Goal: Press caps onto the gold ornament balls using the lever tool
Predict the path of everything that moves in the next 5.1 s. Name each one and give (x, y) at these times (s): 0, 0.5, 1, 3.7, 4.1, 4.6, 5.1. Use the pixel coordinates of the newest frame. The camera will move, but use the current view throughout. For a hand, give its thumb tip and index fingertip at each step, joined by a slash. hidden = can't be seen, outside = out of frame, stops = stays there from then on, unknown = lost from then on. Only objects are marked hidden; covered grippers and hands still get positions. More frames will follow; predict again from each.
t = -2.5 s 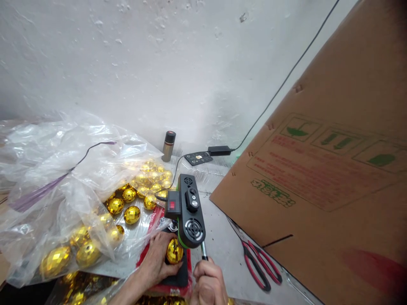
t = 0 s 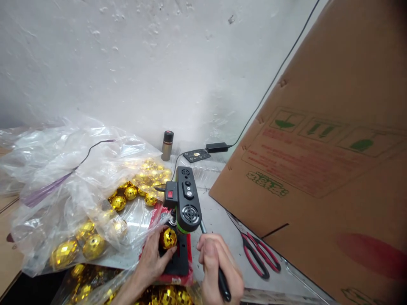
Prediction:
gold faceted ornament ball: (169, 238) (174, 243) (175, 244) hidden hidden hidden hidden
gold faceted ornament ball: (131, 192) (131, 192) (131, 192) (145, 223) (165, 239) (173, 243) (175, 244)
left hand: (171, 245)/(166, 227) (178, 252)/(176, 233) (178, 255)/(176, 238) (143, 220)/(147, 213) (167, 240)/(165, 228) (174, 251)/(175, 234) (176, 253)/(175, 237)

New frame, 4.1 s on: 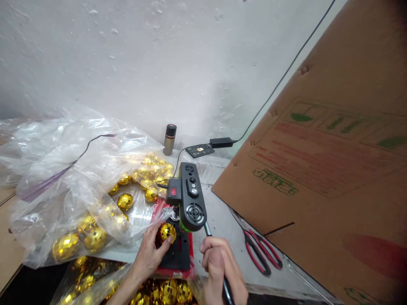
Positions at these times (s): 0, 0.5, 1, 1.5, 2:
gold faceted ornament ball: (167, 233) (175, 237) stops
left hand: (169, 235)/(166, 223) (175, 246)/(176, 229) stops
right hand: (213, 248)/(199, 271) (214, 249)/(198, 269) (209, 260)/(193, 271) stops

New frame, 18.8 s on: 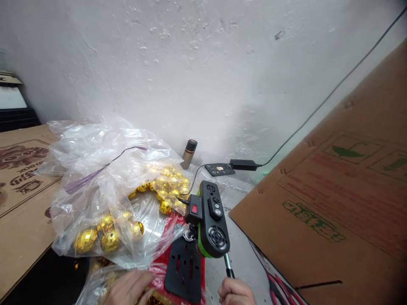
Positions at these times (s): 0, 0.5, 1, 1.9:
gold faceted ornament ball: (165, 207) (169, 206) (163, 236) (172, 249)

